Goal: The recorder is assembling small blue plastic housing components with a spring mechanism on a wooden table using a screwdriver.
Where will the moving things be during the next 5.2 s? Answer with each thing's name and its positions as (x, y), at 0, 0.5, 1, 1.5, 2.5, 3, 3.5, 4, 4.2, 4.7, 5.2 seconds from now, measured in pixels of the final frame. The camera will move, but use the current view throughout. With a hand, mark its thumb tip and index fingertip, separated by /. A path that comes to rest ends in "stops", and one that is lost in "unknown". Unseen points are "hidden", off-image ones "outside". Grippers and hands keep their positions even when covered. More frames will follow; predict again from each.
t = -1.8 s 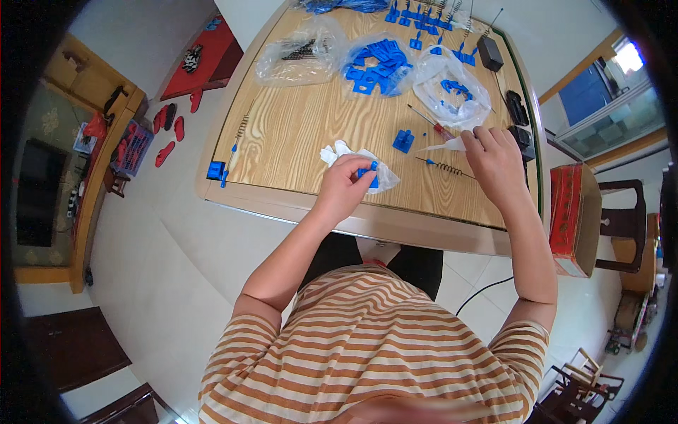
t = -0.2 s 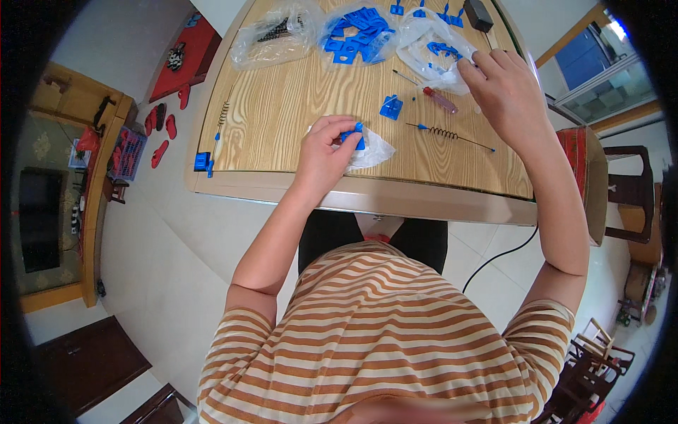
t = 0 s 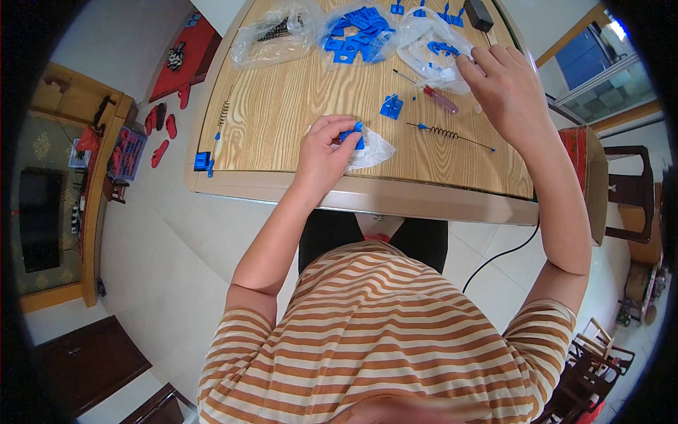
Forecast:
white glue bottle with long nozzle: (456, 79) (450, 74) (446, 70) (444, 65) (440, 63) (442, 63) (443, 63) (446, 66) (445, 64) (440, 62) (439, 60)
right hand: (477, 79)/(471, 64) (473, 77)/(467, 63) (472, 73)/(459, 54) (473, 68)/(455, 47) (471, 64)/(451, 43) (472, 64)/(454, 43) (472, 64)/(453, 43) (474, 69)/(458, 48) (474, 68)/(456, 46) (470, 62)/(452, 42) (471, 60)/(452, 41)

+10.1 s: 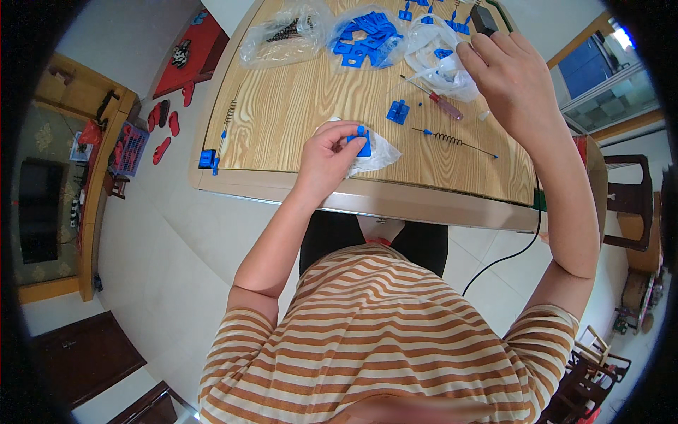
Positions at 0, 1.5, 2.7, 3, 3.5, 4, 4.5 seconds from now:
white glue bottle with long nozzle: (454, 66) (504, 127) stops
black spring rod with blue tips: (452, 140) (452, 140) (429, 140) (422, 136) (422, 134) (435, 129) (439, 116)
left hand: (362, 143)/(363, 131) (367, 153)/(367, 142) (372, 153)/(372, 144) (373, 152)/(373, 144) (366, 144)/(365, 136) (372, 150)/(370, 143) (372, 156)/(371, 144)
right hand: (482, 70)/(466, 48) (494, 129)/(500, 128) (422, 156)/(414, 138) (416, 155)/(406, 133) (393, 163)/(396, 152) (414, 136)/(398, 132) (410, 131)/(404, 120)

